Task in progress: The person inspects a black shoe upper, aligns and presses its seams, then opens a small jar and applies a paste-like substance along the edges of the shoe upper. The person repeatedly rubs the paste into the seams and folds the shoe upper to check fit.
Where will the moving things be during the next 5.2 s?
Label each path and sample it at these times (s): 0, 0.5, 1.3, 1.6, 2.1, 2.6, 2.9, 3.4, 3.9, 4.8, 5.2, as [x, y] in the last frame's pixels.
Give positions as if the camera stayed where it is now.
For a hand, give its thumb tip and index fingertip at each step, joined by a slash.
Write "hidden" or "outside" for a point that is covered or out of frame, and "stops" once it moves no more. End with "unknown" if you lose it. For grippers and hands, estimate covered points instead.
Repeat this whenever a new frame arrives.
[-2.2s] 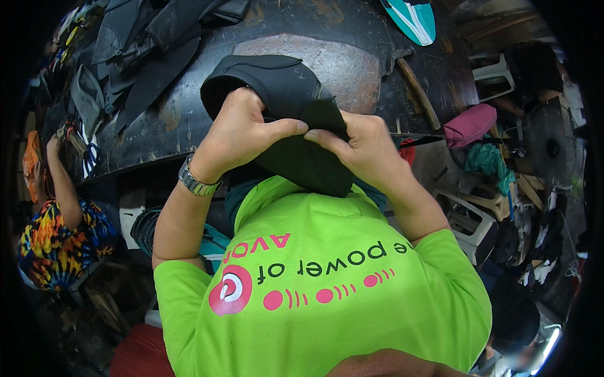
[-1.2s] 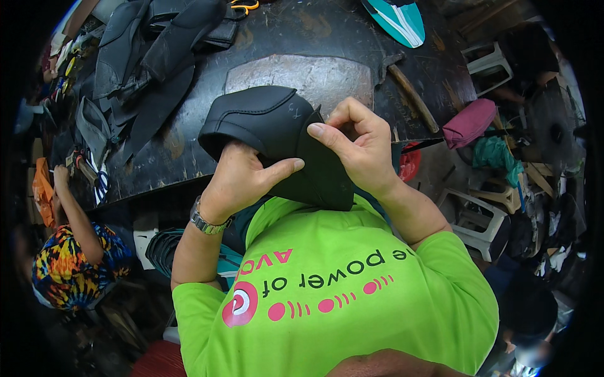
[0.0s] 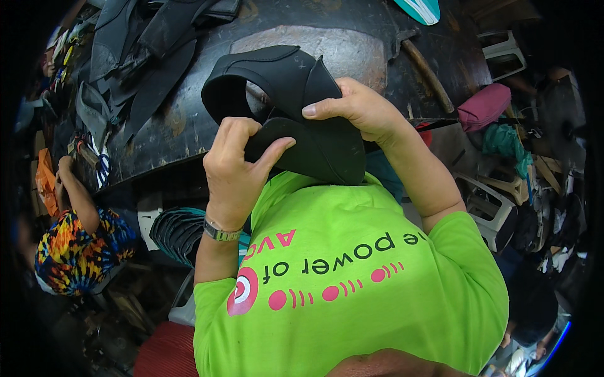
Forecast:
black shoe upper with teal lining: [293, 111] [294, 111] [291, 110] [290, 110] [234, 75] [286, 68] [287, 68] [286, 72] [285, 71] [288, 62] [295, 66]
wooden-handled hammer: [423, 69] [423, 69] [423, 69] [423, 69] [423, 69] [423, 69] [422, 60] [352, 63] [326, 78] [313, 54] [355, 30]
left hand: [285, 142]/[258, 132] [285, 134]/[267, 124] [272, 122]/[262, 118] [273, 119]/[261, 116] [252, 130]/[244, 108] [279, 119]/[290, 94] [279, 120]/[292, 93] [273, 120]/[294, 91] [217, 126]/[222, 102] [222, 78]/[235, 57] [226, 64]/[239, 47]
right hand: [306, 111]/[297, 109] [304, 125]/[295, 110] [306, 128]/[296, 110] [304, 129]/[294, 110] [333, 99]/[318, 82] [367, 86]/[340, 55] [420, 64]/[422, 43] [353, 85]/[347, 61] [333, 95]/[328, 73] [327, 75]/[318, 53] [343, 62]/[339, 35]

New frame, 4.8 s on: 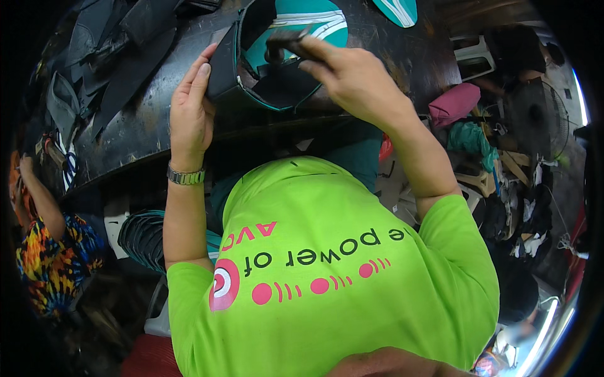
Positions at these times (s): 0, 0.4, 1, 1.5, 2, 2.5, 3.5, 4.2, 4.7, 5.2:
black shoe upper with teal lining: [269, 55] [276, 58] [283, 68] [304, 57] [303, 56] [303, 59] [297, 62] [279, 90] [295, 86] [310, 60]
wooden-handled hammer: [297, 47] [345, 26] [345, 48] [323, 95] [351, 91] [381, 34] [287, 54] [289, 52] [360, 67] [400, 83]
left hand: [202, 67]/[216, 47] [207, 53]/[222, 36] [219, 54]/[235, 34] [229, 53]/[248, 36] [235, 48]/[251, 32] [236, 47]/[252, 34] [240, 38]/[252, 38] [246, 18]/[263, 16] [264, 16]/[273, 16] outside/[256, 22]
right hand: [308, 68]/[301, 47] [328, 55]/[327, 30] [328, 79]/[328, 54] [331, 115]/[327, 94] [352, 121]/[348, 87] [377, 65]/[380, 39] [303, 80]/[300, 57] [300, 69]/[296, 47] [366, 86]/[365, 66] [281, 114]/[276, 77]

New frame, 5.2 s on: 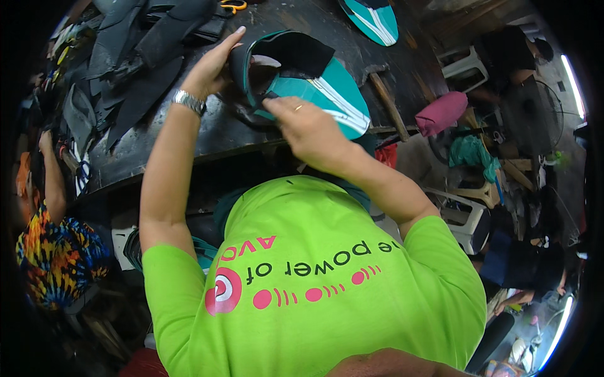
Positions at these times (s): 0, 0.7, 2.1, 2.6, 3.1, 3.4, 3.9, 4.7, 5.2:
black shoe upper with teal lining: [297, 83] [288, 110] [249, 95] [260, 83] [258, 85] [256, 92] [253, 101] [254, 107] [259, 107]
black shoe upper with teal lining: [370, 18] [370, 18] [369, 2] outside [264, 88] [263, 93] [263, 100] [262, 106] [270, 100]
left hand: [240, 31]/[251, 51] [247, 109]/[239, 83] [207, 104]/[206, 88] [217, 97]/[218, 83] [208, 98]/[223, 84] [217, 94]/[231, 82] [216, 97]/[227, 85] [227, 29]/[227, 19] [208, 79]/[200, 66]
right hand: [272, 130]/[266, 98] [335, 87]/[317, 78] [344, 30]/[361, 15] outside [296, 69]/[283, 70] [297, 100]/[304, 97] [239, 76]/[234, 44] [237, 81]/[240, 54] [231, 85]/[237, 61]

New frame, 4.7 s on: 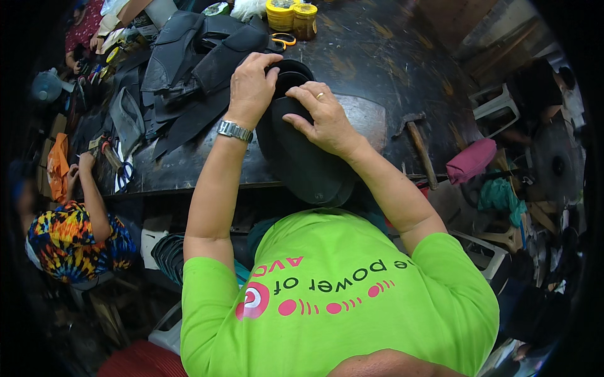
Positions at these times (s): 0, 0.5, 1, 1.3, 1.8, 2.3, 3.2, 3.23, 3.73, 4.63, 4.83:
black shoe upper with teal lining: [300, 146] [304, 146] [303, 144] [301, 150] [192, 246] [226, 286] [219, 278] [220, 279] hidden hidden hidden
black shoe upper with teal lining: [310, 151] [316, 148] [313, 140] [302, 153] [191, 260] [218, 283] [210, 275] [211, 276] hidden hidden hidden
left hand: [279, 68]/[280, 58] [260, 112]/[252, 98] [278, 154]/[255, 137] [284, 165]/[254, 156] [231, 296]/[219, 289] [261, 286]/[240, 285] [253, 274]/[233, 270] [251, 276]/[234, 271] [250, 174]/[238, 149] [271, 136]/[274, 135] [280, 139]/[281, 137]
right hand: [287, 120]/[291, 95] [280, 123]/[287, 100] [286, 124]/[289, 103] [290, 126]/[289, 109] [219, 211]/[202, 195] [255, 251]/[250, 248] [264, 233]/[265, 229] [263, 233]/[264, 230] [253, 175]/[237, 161] [274, 111]/[267, 92] [295, 35]/[304, 15]

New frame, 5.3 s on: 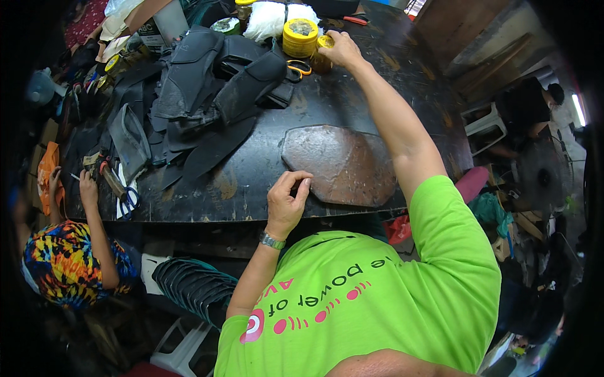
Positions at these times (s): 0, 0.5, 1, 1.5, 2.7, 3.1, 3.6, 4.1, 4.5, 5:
wooden-handled hammer: hidden hidden [419, 172] [411, 155] [430, 157] stops
small jar of amber paste: [323, 57] [329, 139] [314, 167] [324, 163] [365, 212] [362, 199] [356, 177] [356, 180] [350, 165] [353, 166]
yellow jar lid: [326, 41] [338, 113] [326, 152] [339, 146] [432, 116] [417, 120] [426, 125] stops
left hand: [306, 180]/[307, 176] [340, 167]/[314, 127] [327, 181]/[307, 152] [334, 179]/[315, 147] [359, 229]/[372, 206] [364, 225]/[362, 182] [360, 197]/[352, 161] [361, 204]/[354, 165] [355, 181]/[344, 151] [356, 181]/[347, 153]
right hand: [317, 52]/[330, 34] [331, 115]/[328, 101] [418, 179]/[426, 166] [416, 150]/[409, 136] [439, 102]/[423, 100] [420, 108]/[422, 99] [392, 189]/[391, 177] [387, 183]/[385, 180] [421, 143]/[418, 131] [376, 158]/[381, 143]

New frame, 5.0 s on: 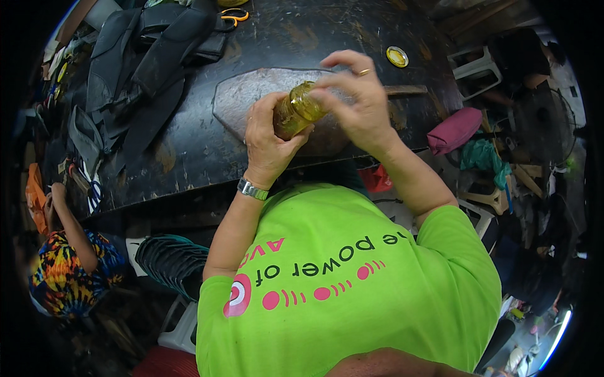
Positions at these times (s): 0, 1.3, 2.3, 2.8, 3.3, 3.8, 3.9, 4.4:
small jar of amber paste: [298, 110] [235, 106] [242, 70] [224, 63] [191, 92] [197, 96] stops
left hand: [306, 127]/[285, 96] [256, 111]/[222, 83] [263, 85]/[237, 57] [225, 70]/[227, 56] [216, 94]/[184, 82] stops
right hand: [316, 96]/[320, 76] [389, 94]/[392, 88] [382, 95]/[387, 80] [381, 96]/[385, 82] [381, 95]/[386, 80] [382, 94]/[390, 76] stops

